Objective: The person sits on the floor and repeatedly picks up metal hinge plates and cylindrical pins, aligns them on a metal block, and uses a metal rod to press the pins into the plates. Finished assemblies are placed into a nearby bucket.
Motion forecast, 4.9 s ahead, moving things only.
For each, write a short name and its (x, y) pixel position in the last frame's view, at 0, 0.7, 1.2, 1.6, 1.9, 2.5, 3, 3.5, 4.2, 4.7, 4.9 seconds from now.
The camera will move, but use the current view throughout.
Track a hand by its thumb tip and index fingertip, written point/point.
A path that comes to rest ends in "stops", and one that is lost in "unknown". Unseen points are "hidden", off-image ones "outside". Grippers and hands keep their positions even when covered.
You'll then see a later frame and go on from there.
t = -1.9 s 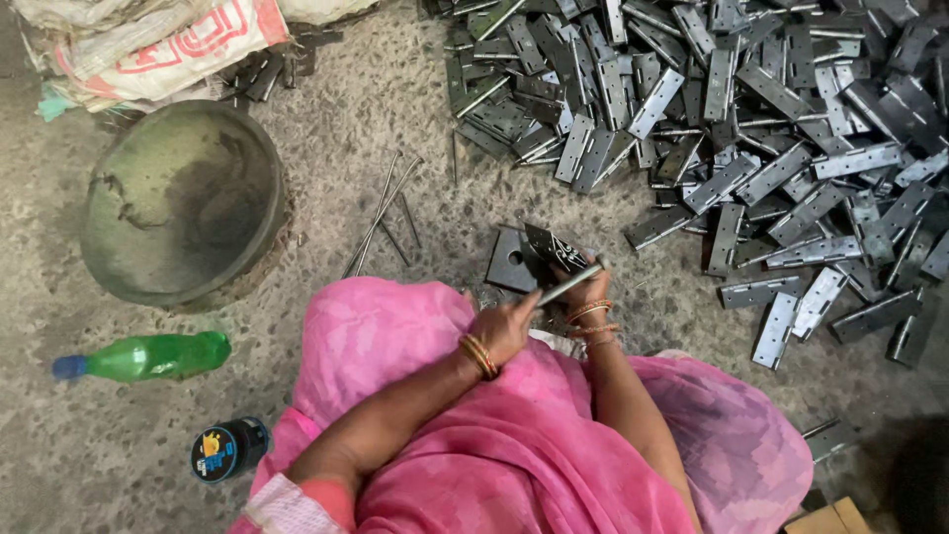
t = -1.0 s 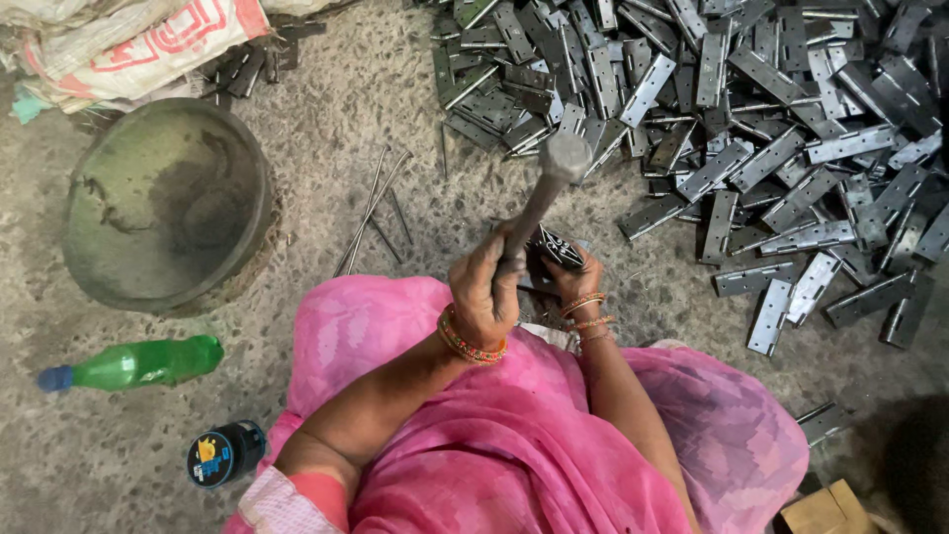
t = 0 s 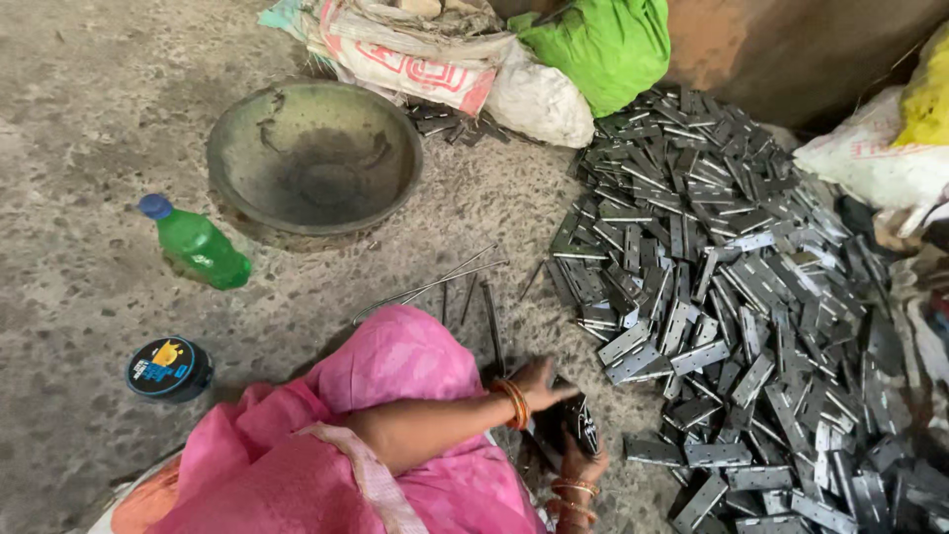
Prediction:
metal rod with bolt-like head: (494, 335) (494, 335) (494, 335) (494, 335) (494, 335) (494, 335) (494, 335) (494, 335) (499, 307) stops
stack of metal hinges: (575, 426) (571, 440) (572, 471) outside outside hidden hidden hidden hidden hidden hidden
single metal hinge: hidden hidden (504, 375) (496, 370) (495, 370) (519, 389) (520, 444) (537, 434) (533, 427) (539, 426) (537, 419)
left hand: (585, 388)/(562, 345) (535, 386)/(534, 370) (496, 369)/(494, 375) (486, 360)/(484, 365) (485, 360)/(481, 367) (511, 384)/(515, 385) (518, 409)/(523, 416) (487, 329)/(481, 328) (472, 351)/(453, 344) (470, 340)/(452, 339) (466, 323)/(452, 328)
right hand: (565, 420)/(576, 413) (563, 430)/(570, 431) (604, 479)/(590, 480) outside outside (573, 448)/(580, 445) (547, 444)/(550, 439) (552, 432)/(555, 430) (531, 428)/(543, 418) (537, 433)/(548, 424) (534, 425)/(545, 416)

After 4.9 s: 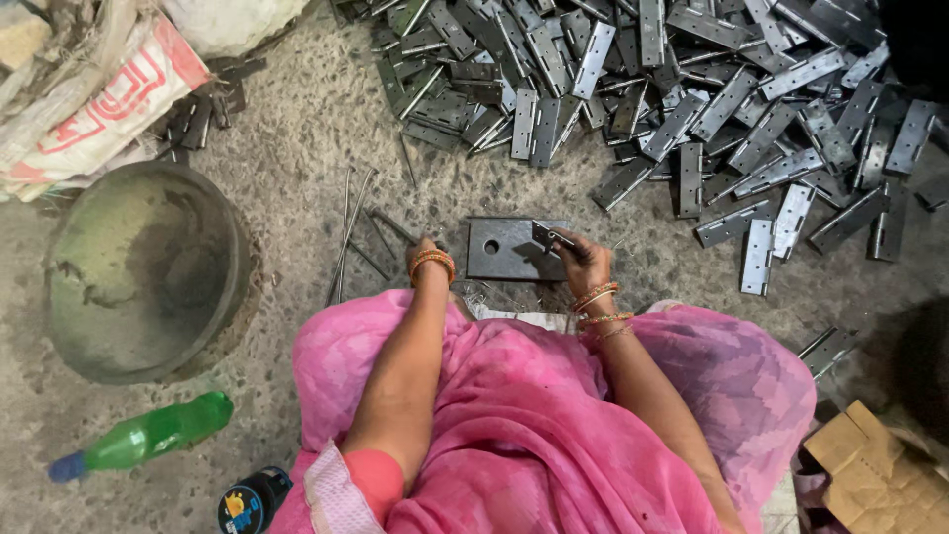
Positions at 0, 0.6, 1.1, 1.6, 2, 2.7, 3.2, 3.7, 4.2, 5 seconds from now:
metal rod with bolt-like head: (397, 228) (475, 220) (519, 220) (550, 247) (473, 149) (522, 223) (559, 241) (482, 167) (555, 231) (557, 218)
single metal hinge: (553, 239) (544, 232) (550, 227) (553, 232) (551, 225) (551, 226) (557, 235) (557, 230) (597, 220) (607, 204)
left hand: (435, 231)/(431, 245) (472, 251)/(468, 233) (505, 233)/(499, 211) (519, 265)/(519, 235) (460, 198)/(445, 166) (509, 233)/(502, 222) (529, 261)/(523, 230) (480, 227)/(467, 200) (567, 234)/(559, 222) (579, 217)/(569, 205)
right hand: (555, 245)/(556, 230) (541, 235)/(541, 220) (551, 232)/(551, 216) (546, 231)/(546, 217) (551, 227)/(551, 212) (552, 230)/(552, 212) (555, 232)/(554, 214) (559, 230)/(558, 217) (600, 210)/(600, 201) (611, 193)/(612, 180)

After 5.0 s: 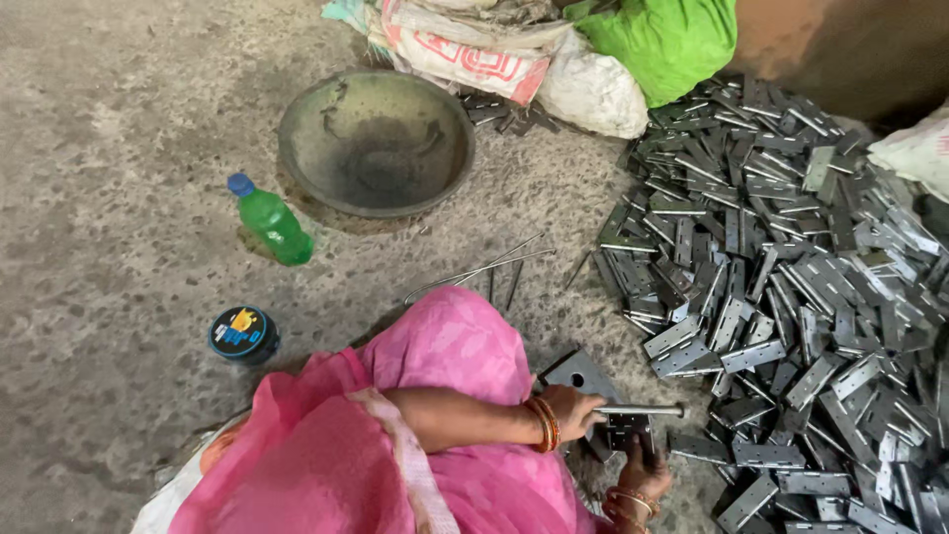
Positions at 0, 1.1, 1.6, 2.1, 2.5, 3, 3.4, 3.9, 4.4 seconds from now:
metal rod with bolt-like head: (635, 409) (534, 316) (556, 323) stops
single metal hinge: (627, 432) (619, 430) (591, 453) outside outside hidden hidden hidden hidden
left hand: (606, 418)/(606, 402) (545, 339)/(539, 342) (546, 343)/(542, 351) (548, 352)/(544, 354) (546, 350)/(543, 353) (536, 342)/(531, 346) (532, 340)/(532, 344) (544, 344)/(545, 348) (575, 344)/(578, 349)
right hand: (639, 429)/(647, 421) (634, 432)/(636, 428) (619, 455)/(614, 455) outside outside outside outside outside outside

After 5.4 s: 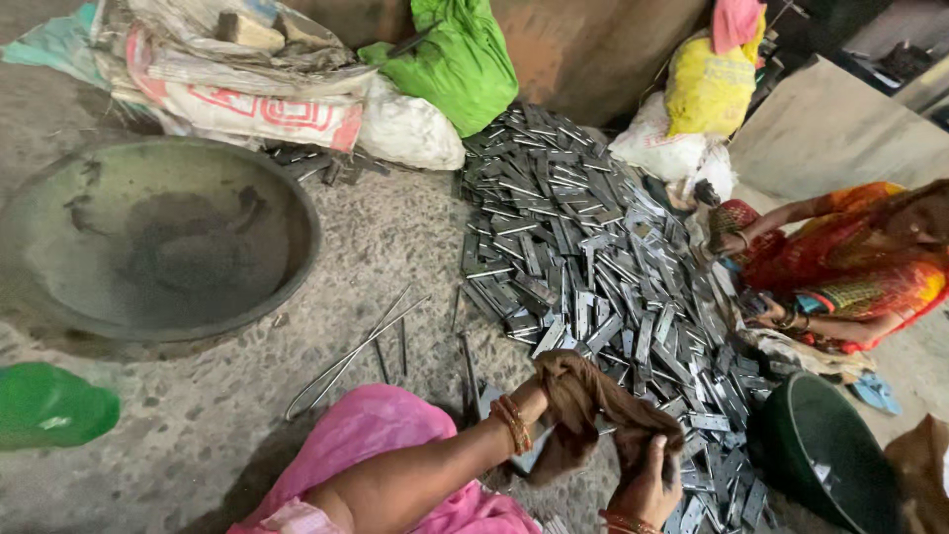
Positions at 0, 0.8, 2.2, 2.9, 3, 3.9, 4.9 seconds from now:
brown cloth rag: (601, 411) (633, 415) (595, 416) (615, 424) (604, 416) (551, 439) (574, 456)
left hand: (573, 374)/(584, 375) (580, 402)/(598, 387) (596, 399)/(602, 390) (611, 442)/(604, 414) (599, 428)/(594, 392) (543, 436)/(546, 394) (549, 483)/(562, 429)
right hand: (659, 437)/(657, 422) (612, 416)/(615, 392) (584, 432)/(592, 406) (591, 445)/(600, 421) (582, 447)/(591, 423) (529, 468)/(536, 443) (535, 465)/(553, 452)

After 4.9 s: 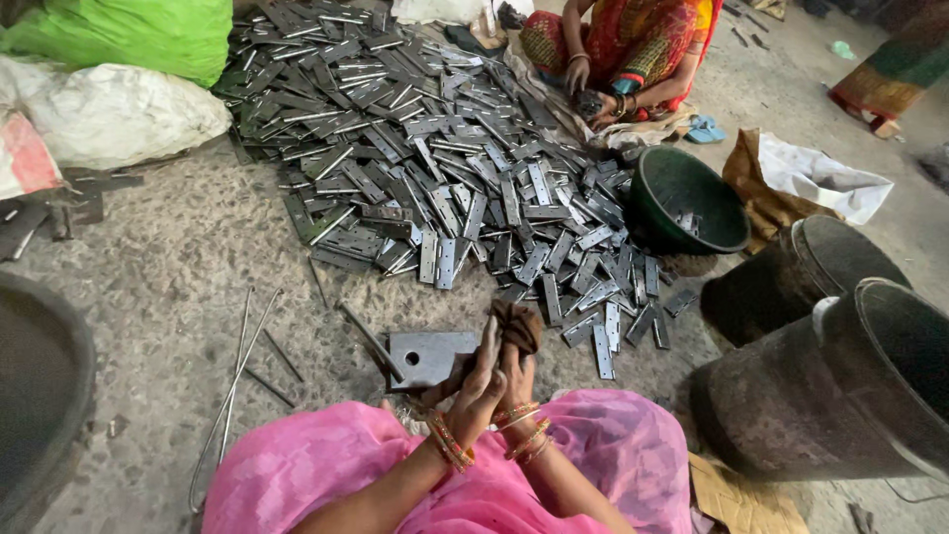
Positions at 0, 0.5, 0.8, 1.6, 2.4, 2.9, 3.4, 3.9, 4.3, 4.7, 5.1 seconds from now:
brown cloth rag: (513, 329) (482, 334) (458, 353) (527, 351) (476, 358) (499, 361) (489, 347) (533, 349) (550, 349) (550, 347) (509, 372)
left hand: (496, 374)/(488, 319) (476, 346)/(467, 313) (433, 316)/(440, 313) (505, 367)/(498, 360) (458, 335)/(470, 340) (503, 358)/(498, 367) (489, 341)/(490, 336) (526, 358)/(510, 332) (550, 382)/(522, 331) (553, 386)/(536, 335) (500, 331)/(468, 291)
right hand: (491, 353)/(500, 332) (487, 354)/(483, 333) (458, 385)/(449, 355) (534, 349)/(536, 333) (487, 378)/(459, 380) (539, 355)/(500, 343) (509, 366)/(489, 358) (541, 367)/(508, 356) (547, 356)/(533, 353) (546, 350)/(521, 349) (492, 383)/(481, 372)

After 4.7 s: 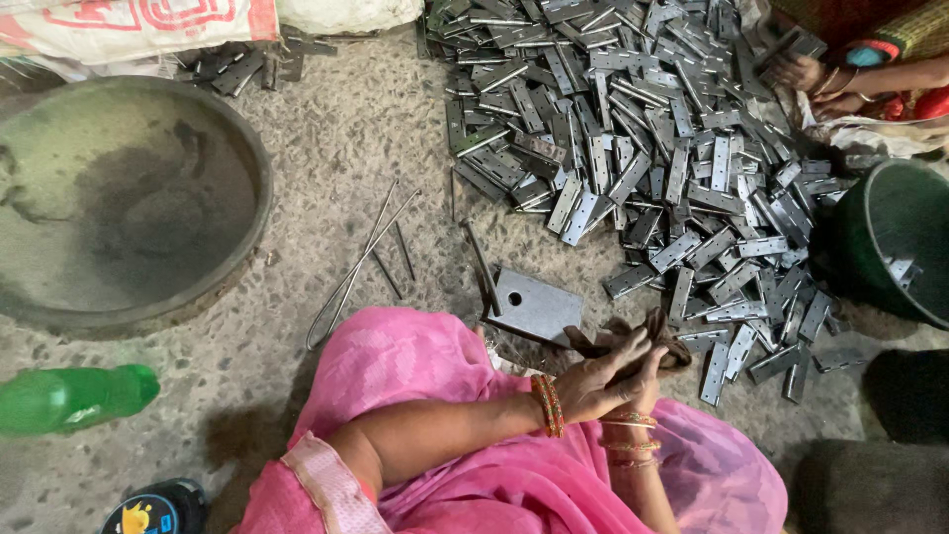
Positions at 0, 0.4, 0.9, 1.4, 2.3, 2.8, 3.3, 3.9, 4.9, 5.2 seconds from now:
brown cloth rag: (649, 344) (595, 351) (654, 348) (814, 483) hidden hidden hidden outside outside hidden
left hand: (638, 385)/(639, 326) (602, 307)/(584, 255) (619, 344)/(610, 294) (598, 328)/(598, 317) (571, 329)/(552, 332) (590, 341)/(566, 334) (585, 349)/(561, 340) (536, 348)/(526, 338) (541, 357)/(537, 339) (519, 357)/(517, 337)
right hand: (640, 345)/(612, 333) (571, 353)/(564, 339) (639, 356)/(650, 327) (820, 488)/(800, 481) (812, 508)/(835, 515) unknown

